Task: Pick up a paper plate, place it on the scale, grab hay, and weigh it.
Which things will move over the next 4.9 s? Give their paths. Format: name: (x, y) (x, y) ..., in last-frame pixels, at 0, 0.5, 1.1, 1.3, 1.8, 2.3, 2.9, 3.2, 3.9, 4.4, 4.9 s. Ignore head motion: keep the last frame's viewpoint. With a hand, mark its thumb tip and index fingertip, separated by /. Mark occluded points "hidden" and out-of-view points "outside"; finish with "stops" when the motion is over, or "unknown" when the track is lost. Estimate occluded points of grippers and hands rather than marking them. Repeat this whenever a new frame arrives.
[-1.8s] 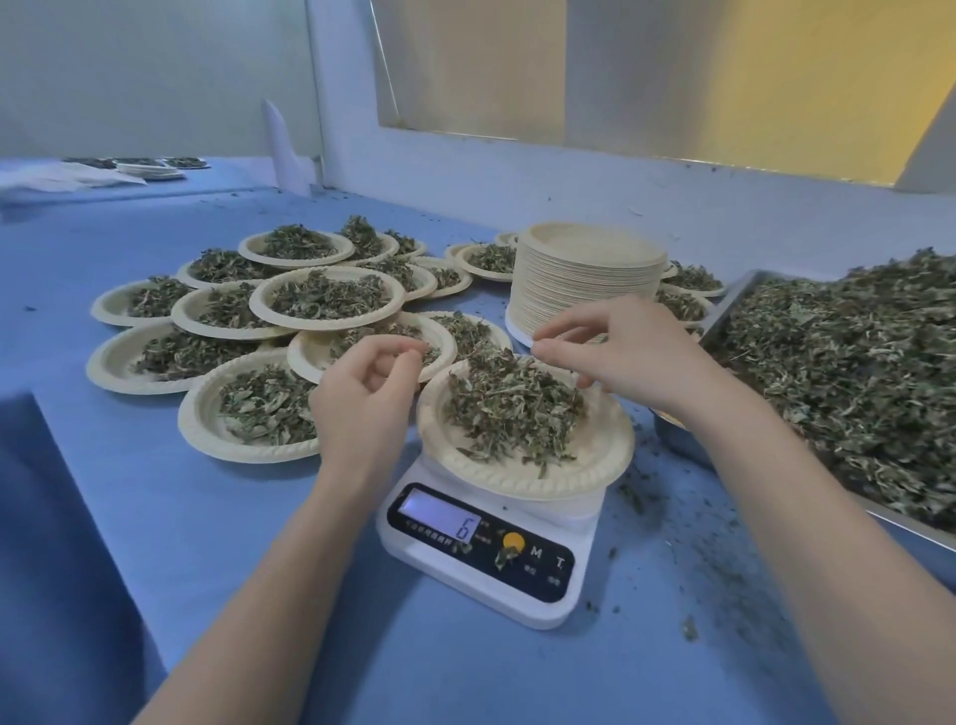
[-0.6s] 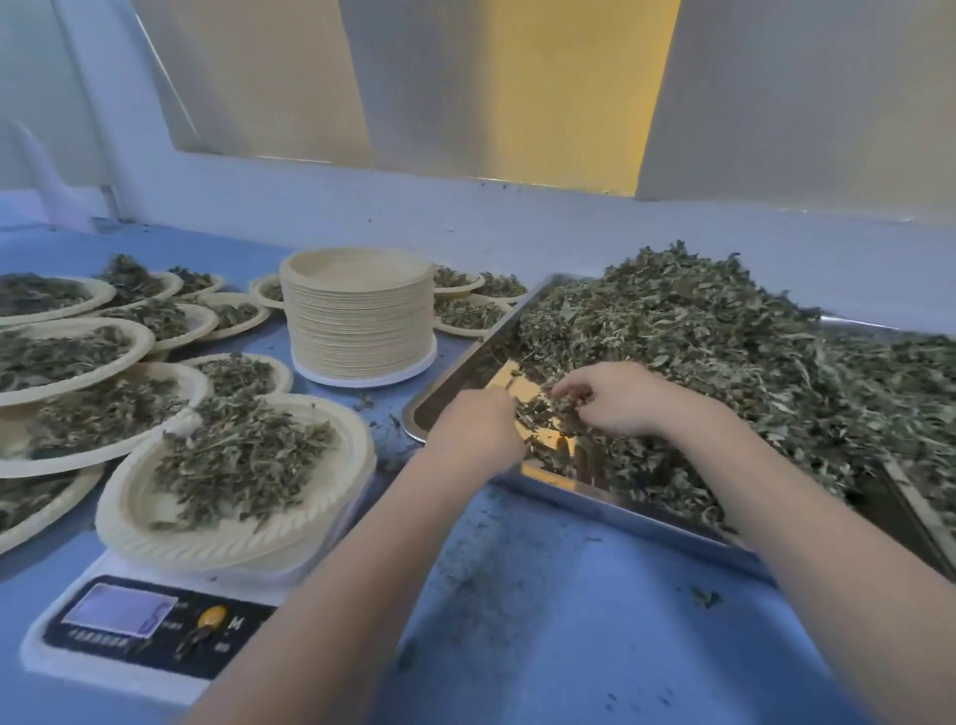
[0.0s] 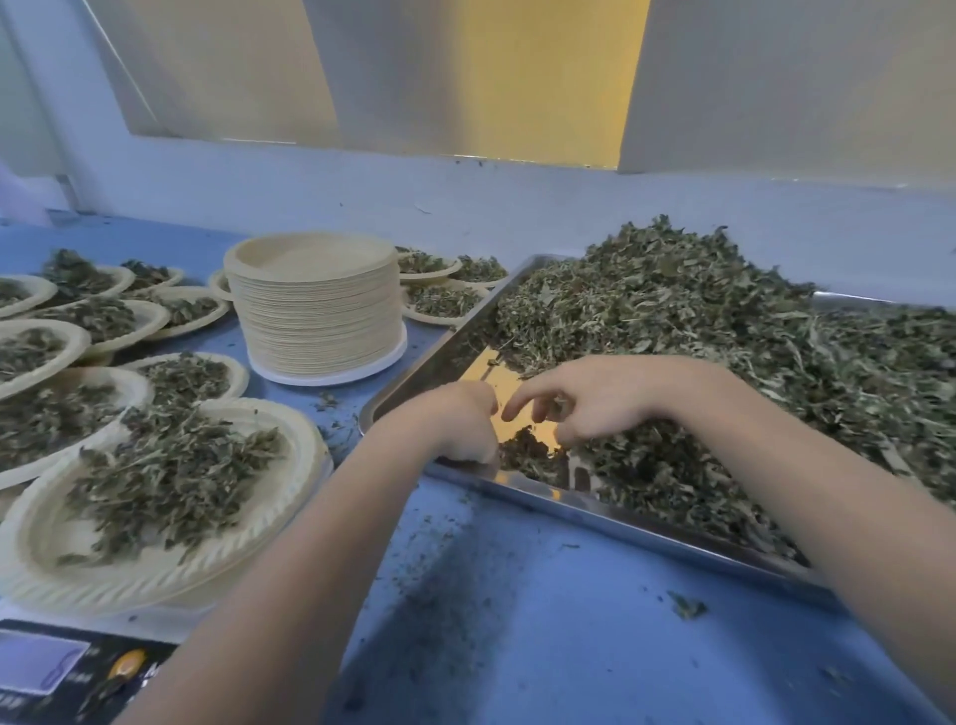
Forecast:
pinch of hay: (529, 451) (523, 432) (194, 460) (149, 479) hidden hidden hidden hidden hidden hidden hidden
left hand: (481, 468)/(492, 412) (502, 457)/(501, 427) (179, 453)/(195, 380) (115, 411)/(138, 368) outside/(3, 415) outside outside (36, 447)/(58, 426) (545, 444)/(552, 411) (280, 412)/(278, 410) (61, 439)/(73, 408)
right hand: (550, 435)/(495, 418) (515, 449)/(503, 430) (215, 462)/(190, 414) (163, 417)/(166, 382) (152, 411)/(146, 399) (146, 430)/(139, 419) (158, 437)/(146, 431) (151, 437)/(133, 429) (550, 445)/(524, 439) (294, 444)/(261, 425) (193, 606)/(251, 394)

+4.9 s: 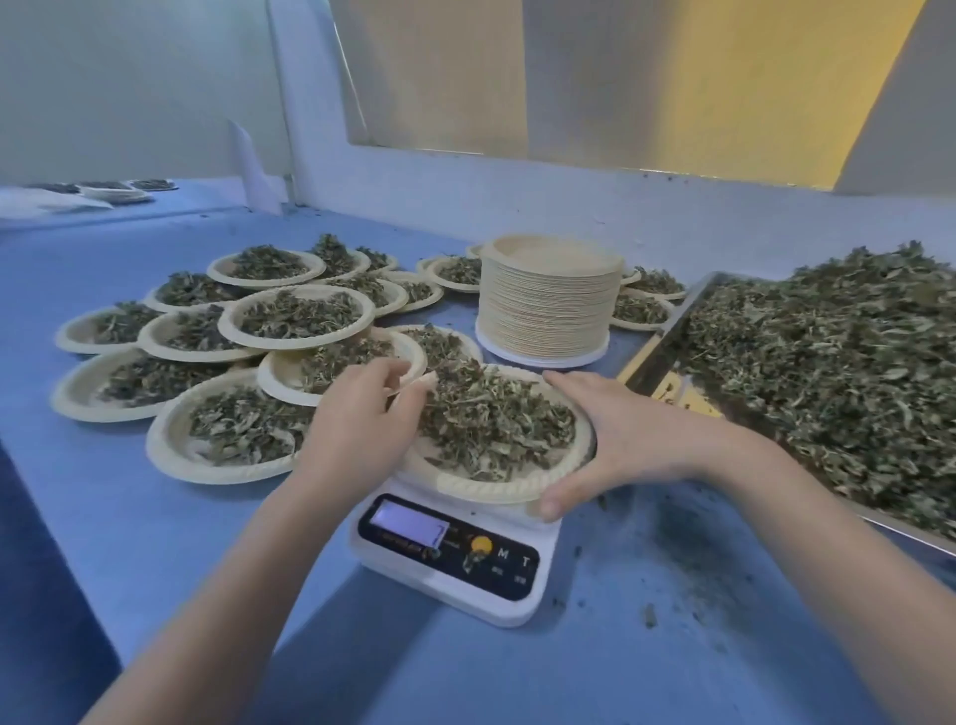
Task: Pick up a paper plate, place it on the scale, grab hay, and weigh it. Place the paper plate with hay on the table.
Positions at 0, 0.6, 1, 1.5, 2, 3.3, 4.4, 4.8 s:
paper plate: (490, 433) (394, 305) (224, 220) outside outside hidden outside outside
paper plate: (553, 256) (553, 256) (553, 256) hidden hidden (573, 233) (549, 270) (491, 415)
left hand: (420, 374)/(411, 353) (304, 275)/(303, 251) (145, 229)/(128, 203) outside outside (552, 234)/(547, 222) (457, 261)/(470, 260) (413, 403)/(426, 391)
right hand: (535, 513)/(530, 363) (456, 372)/(468, 253) (304, 267)/(319, 206) (40, 303)/(25, 264) (39, 384)/(38, 339) (597, 236)/(596, 231) (626, 270)/(639, 265) (566, 399)/(556, 385)

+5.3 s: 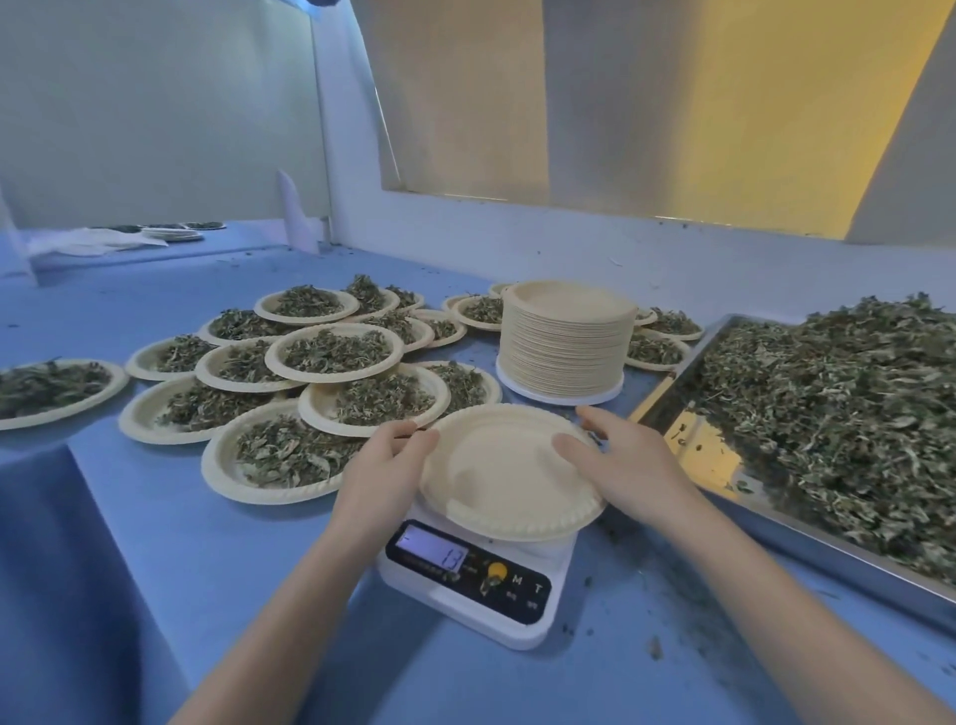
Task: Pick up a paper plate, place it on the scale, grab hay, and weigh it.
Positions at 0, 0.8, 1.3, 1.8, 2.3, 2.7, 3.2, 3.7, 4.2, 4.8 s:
handful of hay: hidden hidden hidden hidden hidden hidden hidden (881, 459) (888, 440) (778, 441)
left hand: (432, 427)/(429, 423) (419, 438)/(430, 456) (434, 443)/(418, 428) (440, 454)/(413, 439) (433, 452)/(410, 437) (434, 426)/(410, 403) (773, 436)/(750, 395) (883, 508)/(831, 418) (882, 482)/(851, 380) (770, 475)/(751, 380)
right hand: (553, 426)/(575, 391) (554, 429)/(566, 404) (522, 521)/(540, 415) (528, 592)/(540, 399) (525, 594)/(517, 395) (530, 593)/(517, 393) (728, 530)/(725, 347) (890, 506)/(896, 405) (905, 425)/(903, 401) (765, 449)/(753, 420)

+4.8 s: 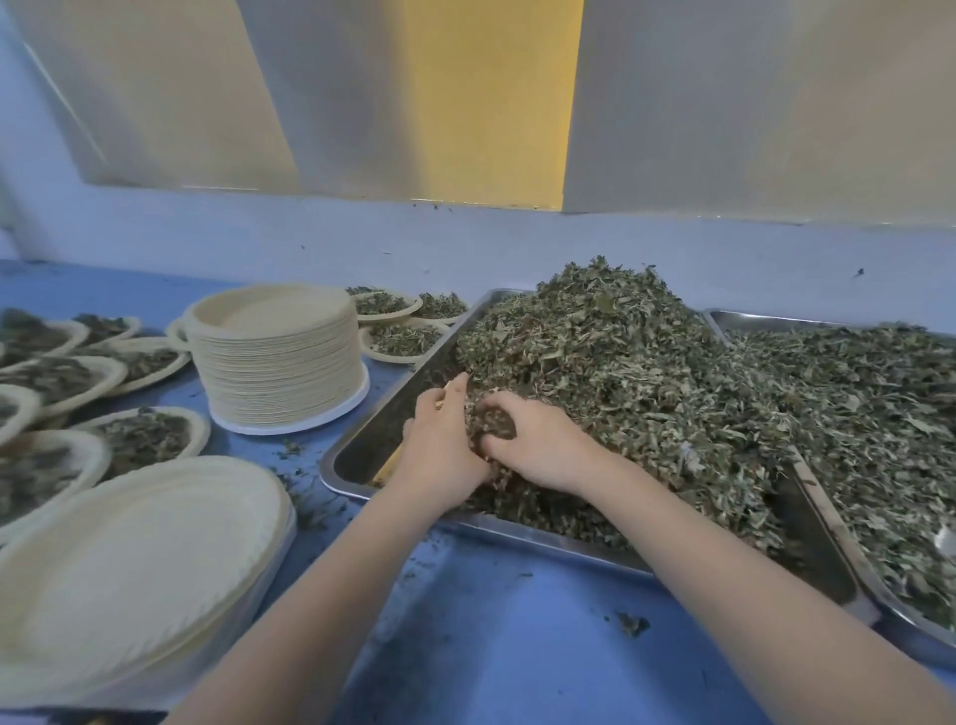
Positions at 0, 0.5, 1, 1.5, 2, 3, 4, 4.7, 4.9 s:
handful of hay: (490, 423) (513, 391) (164, 418) (137, 544) stops
small clump of hay: hidden hidden hidden hidden hidden (450, 417) (115, 461) (73, 488) (84, 471)
left hand: (487, 459)/(463, 365) (530, 434)/(494, 341) (161, 483)/(183, 399) (59, 526)/(102, 455) (160, 464)/(190, 450) (434, 435)/(418, 377) outside/(36, 480) outside outside
right hand: (478, 435)/(473, 404) (522, 353)/(508, 348) (149, 389)/(116, 387) (93, 454)/(124, 453) (208, 416)/(168, 429) (461, 394)/(445, 391) (126, 440)/(74, 441) (94, 470)/(29, 471) (105, 450)/(44, 451)

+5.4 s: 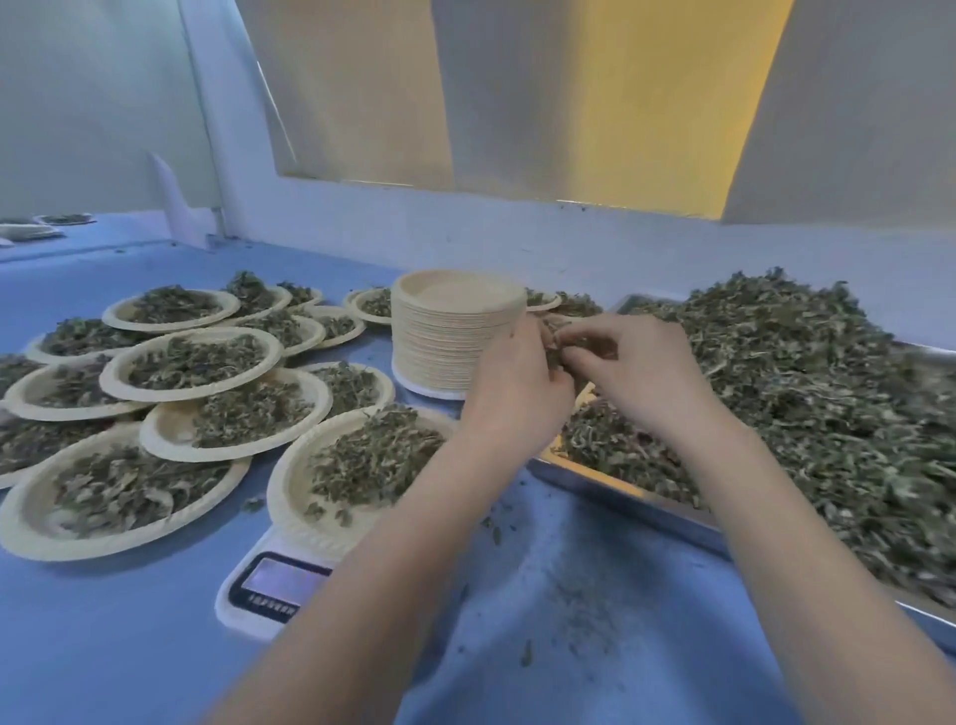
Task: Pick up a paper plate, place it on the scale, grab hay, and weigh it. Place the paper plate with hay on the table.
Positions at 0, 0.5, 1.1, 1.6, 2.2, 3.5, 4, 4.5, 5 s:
paper plate: (373, 475) (373, 475) (294, 420) outside outside hidden hidden outside outside
paper plate: (459, 292) (459, 292) (459, 292) (459, 292) hidden (459, 289) (464, 258) (406, 417) (379, 471)
handful of hay: (373, 459) (373, 459) (301, 405) outside outside hidden hidden outside outside
left hand: (552, 365)/(550, 345) (405, 407)/(415, 383) (197, 399)/(194, 370) outside outside (406, 295)/(389, 279) (398, 257)/(405, 248) (324, 425)/(320, 429) (317, 451)/(277, 424)
right hand: (562, 350)/(542, 336) (445, 504)/(432, 386) (334, 493)/(364, 339) outside outside (496, 300)/(506, 305) (522, 264)/(521, 254) (482, 398)/(468, 388) (428, 432)/(451, 392)

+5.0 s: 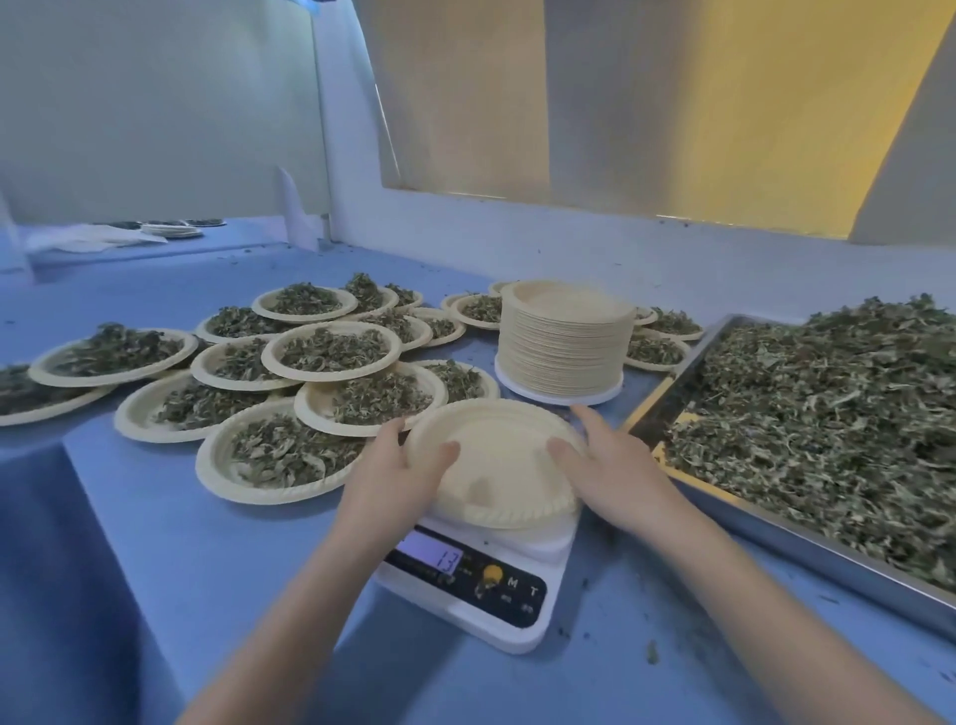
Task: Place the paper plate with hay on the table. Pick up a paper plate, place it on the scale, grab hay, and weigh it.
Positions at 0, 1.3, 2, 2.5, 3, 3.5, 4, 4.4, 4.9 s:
handful of hay: hidden hidden (729, 433) (748, 400) (554, 379) (504, 447) (504, 447) (504, 447) (504, 435)
left hand: (451, 437)/(410, 409) (652, 432)/(648, 371) (727, 471)/(714, 426) (728, 411)/(743, 360) (542, 417)/(555, 369) (479, 394)/(497, 379) (457, 382)/(486, 384) (448, 387)/(461, 368) (394, 424)/(410, 412)
right hand: (548, 430)/(565, 395) (655, 430)/(651, 383) (724, 474)/(714, 418) (728, 432)/(725, 358) (544, 404)/(532, 354) (509, 382)/(500, 374) (495, 385)/(488, 385) (515, 397)/(523, 364) (555, 521)/(551, 379)

